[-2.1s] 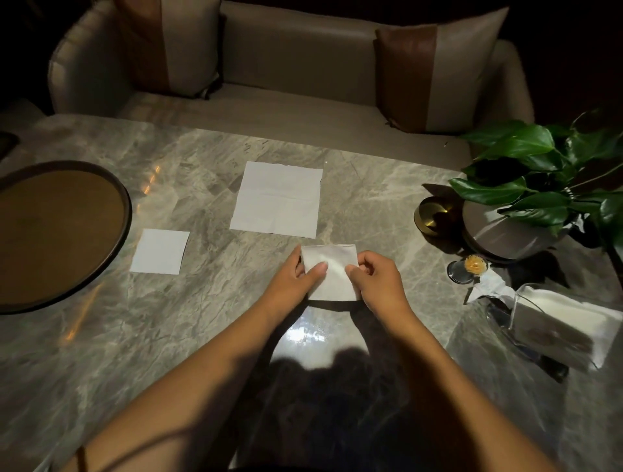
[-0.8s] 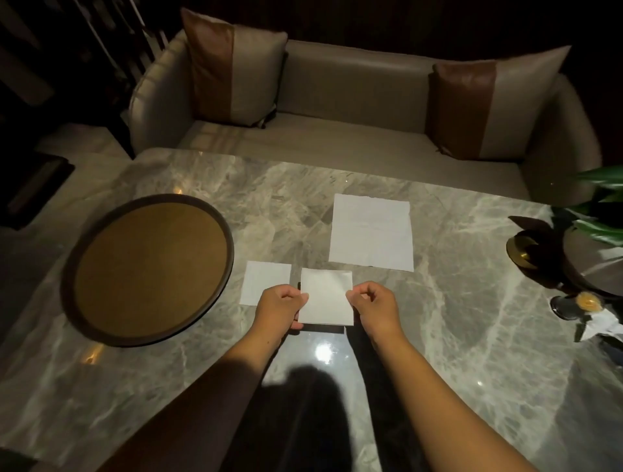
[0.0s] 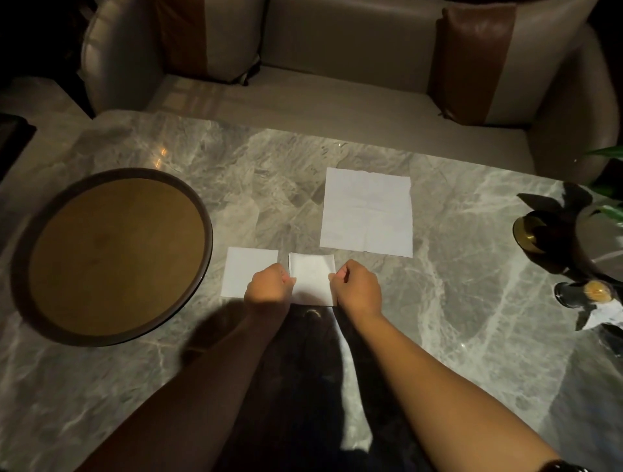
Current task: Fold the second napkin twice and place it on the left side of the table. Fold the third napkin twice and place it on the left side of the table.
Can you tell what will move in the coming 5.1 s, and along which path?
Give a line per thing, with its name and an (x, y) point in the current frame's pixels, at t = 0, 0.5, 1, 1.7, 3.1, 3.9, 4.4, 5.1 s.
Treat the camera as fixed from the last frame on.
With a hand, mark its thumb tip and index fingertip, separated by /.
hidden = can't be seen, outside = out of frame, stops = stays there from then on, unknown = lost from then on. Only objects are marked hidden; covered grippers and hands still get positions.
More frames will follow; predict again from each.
white paper napkin: (368, 211) (368, 211) (368, 211) (368, 211) (465, 304) (468, 306) (482, 302) (476, 296)
left hand: (291, 274)/(281, 278) (300, 290)/(297, 275) (299, 290)/(295, 262) (373, 268)/(362, 239) (460, 388)/(454, 346) (448, 353)/(449, 353) (462, 336)/(470, 344) (480, 290)/(473, 296)
right hand: (335, 273)/(341, 281) (328, 287)/(332, 267) (331, 295)/(333, 265) (396, 274)/(407, 240) (492, 379)/(499, 339) (517, 357)/(525, 356) (535, 346)/(542, 351) (529, 315)/(519, 297)

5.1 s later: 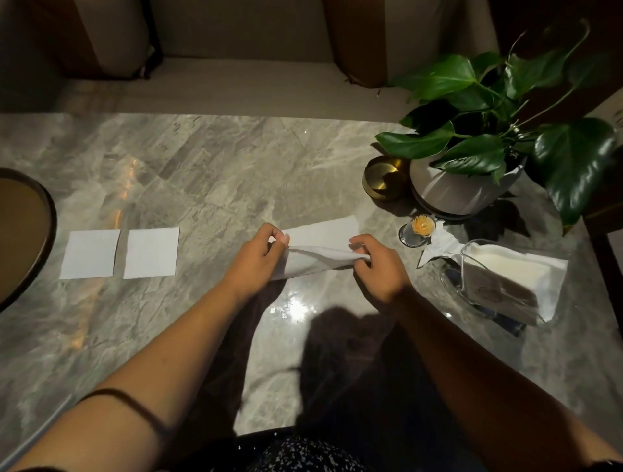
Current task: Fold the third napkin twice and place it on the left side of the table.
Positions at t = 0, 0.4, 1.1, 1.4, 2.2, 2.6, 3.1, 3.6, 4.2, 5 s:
white paper napkin: (318, 248) (318, 251) (321, 252) (320, 250) (318, 252) (323, 252) (322, 251) (322, 252) (318, 252) (291, 254)
left hand: (286, 237)/(284, 245) (281, 259)/(263, 229) (283, 249)/(279, 234) (315, 261)/(316, 245) (287, 268)/(277, 233) (313, 260)/(306, 224) (319, 264)/(316, 232) (321, 265)/(316, 232) (280, 269)/(277, 236) (288, 285)/(278, 236)
right hand: (360, 258)/(352, 242) (353, 248)/(362, 231) (356, 247)/(363, 226) (327, 257)/(323, 235) (346, 265)/(358, 226) (341, 235)/(351, 217) (349, 222)/(354, 234) (360, 259)/(358, 258) (360, 260)/(360, 258) (299, 254)/(298, 256)

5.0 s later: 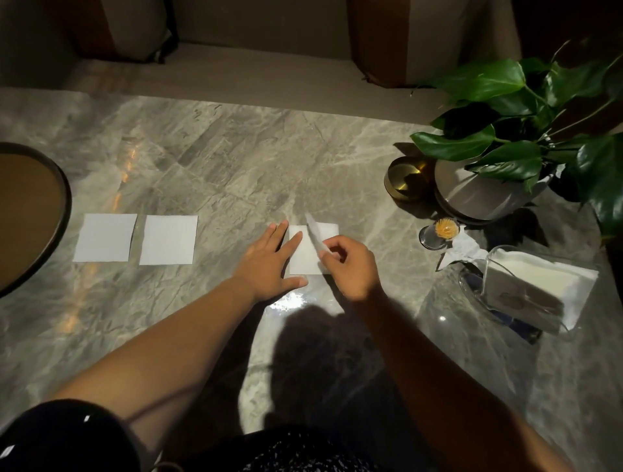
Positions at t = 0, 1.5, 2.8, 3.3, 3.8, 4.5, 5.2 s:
white paper napkin: (313, 249) (318, 249) (314, 250) (314, 250) (313, 249) (282, 248) (231, 246)
left hand: (307, 281)/(298, 231) (331, 257)/(326, 223) (291, 270)/(292, 226) (290, 271)/(293, 226) (292, 271)/(293, 225) (270, 248)/(274, 236) (205, 244)/(206, 253)
right hand: (322, 250)/(321, 251) (338, 254)/(337, 241) (339, 264)/(340, 230) (325, 234)/(333, 224) (328, 243)/(334, 245) (298, 242)/(292, 239) (253, 242)/(258, 246)

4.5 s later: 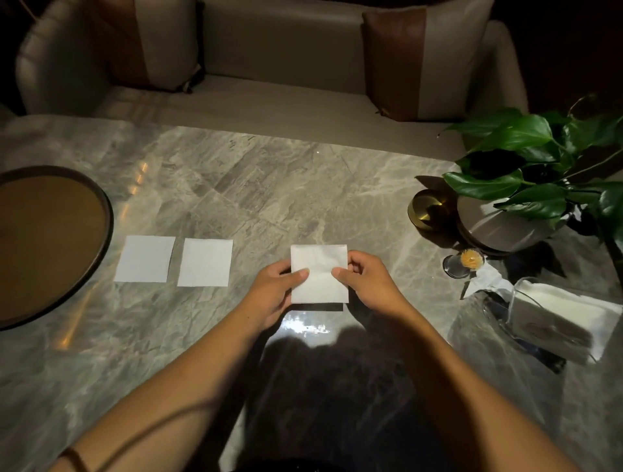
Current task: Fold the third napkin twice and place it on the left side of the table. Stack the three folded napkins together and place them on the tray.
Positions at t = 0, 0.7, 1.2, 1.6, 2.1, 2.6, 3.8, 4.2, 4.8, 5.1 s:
white paper napkin: (319, 273) (268, 270) (267, 263) (268, 262) (269, 264) (270, 264) (269, 264) (268, 264) (267, 261) (247, 261)
left hand: (308, 273)/(309, 262) (243, 268)/(244, 276) (237, 267)/(243, 273) (248, 263)/(241, 268) (248, 260)/(242, 262) (251, 277)/(254, 243) (245, 280)/(250, 239) (249, 284)/(260, 262) (249, 282)/(257, 260) (247, 252)/(241, 241)
right hand: (336, 269)/(330, 266) (288, 266)/(294, 271) (286, 260)/(293, 266) (287, 257)/(293, 263) (288, 269)/(295, 258) (286, 283)/(292, 253) (284, 285)/(292, 243) (278, 254)/(295, 235) (285, 257)/(290, 262) (264, 254)/(267, 258)

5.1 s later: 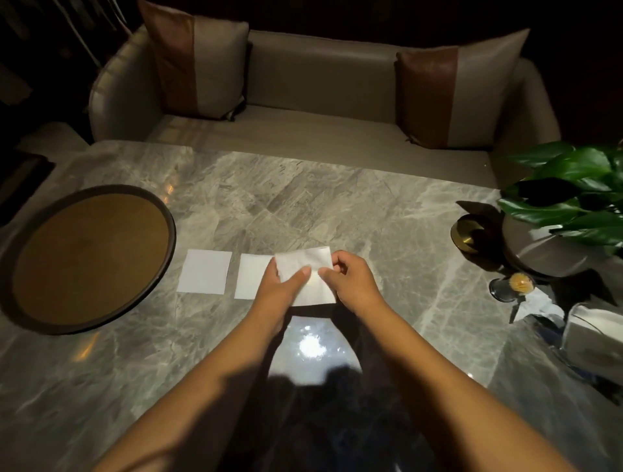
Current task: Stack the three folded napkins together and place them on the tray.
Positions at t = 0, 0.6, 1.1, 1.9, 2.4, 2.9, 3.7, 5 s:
white paper napkin: (255, 276) (255, 276) hidden hidden (223, 280) (163, 280) hidden hidden
white paper napkin: (307, 276) (256, 287) (255, 278) (258, 277) (225, 282) (165, 282) (205, 266) (217, 237)
white paper napkin: (204, 272) (204, 272) (204, 272) (204, 272) (204, 272) (204, 272) (204, 272) (215, 237)
left hand: (309, 268)/(300, 257) (239, 286)/(227, 293) (237, 274)/(222, 281) (241, 273)/(233, 260) (215, 265)/(228, 258) (154, 273)/(176, 270) (189, 257)/(185, 261) (168, 219)/(163, 210)
right hand: (322, 271)/(326, 274) (278, 286)/(280, 292) (276, 276)/(281, 282) (280, 271)/(284, 274) (233, 276)/(242, 278) (183, 280)/(186, 288) (225, 263)/(225, 268) (220, 230)/(222, 234)

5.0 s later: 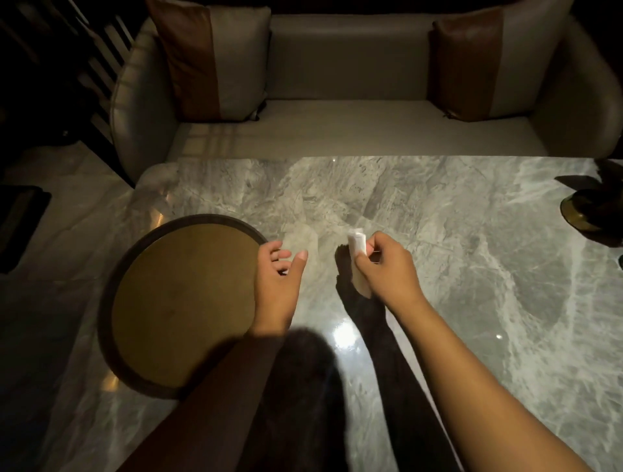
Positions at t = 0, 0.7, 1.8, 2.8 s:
white paper napkin: (359, 263) (186, 292) (194, 292) (198, 291)
white paper napkin: (359, 263) (174, 296) (189, 292) (193, 290)
left hand: (304, 251)/(287, 241) (173, 283)/(187, 273) (180, 290)/(171, 295) (193, 302)/(194, 268)
right hand: (359, 253)/(367, 259) (202, 273)/(209, 279) (212, 288)/(214, 294) (205, 299)/(208, 272)

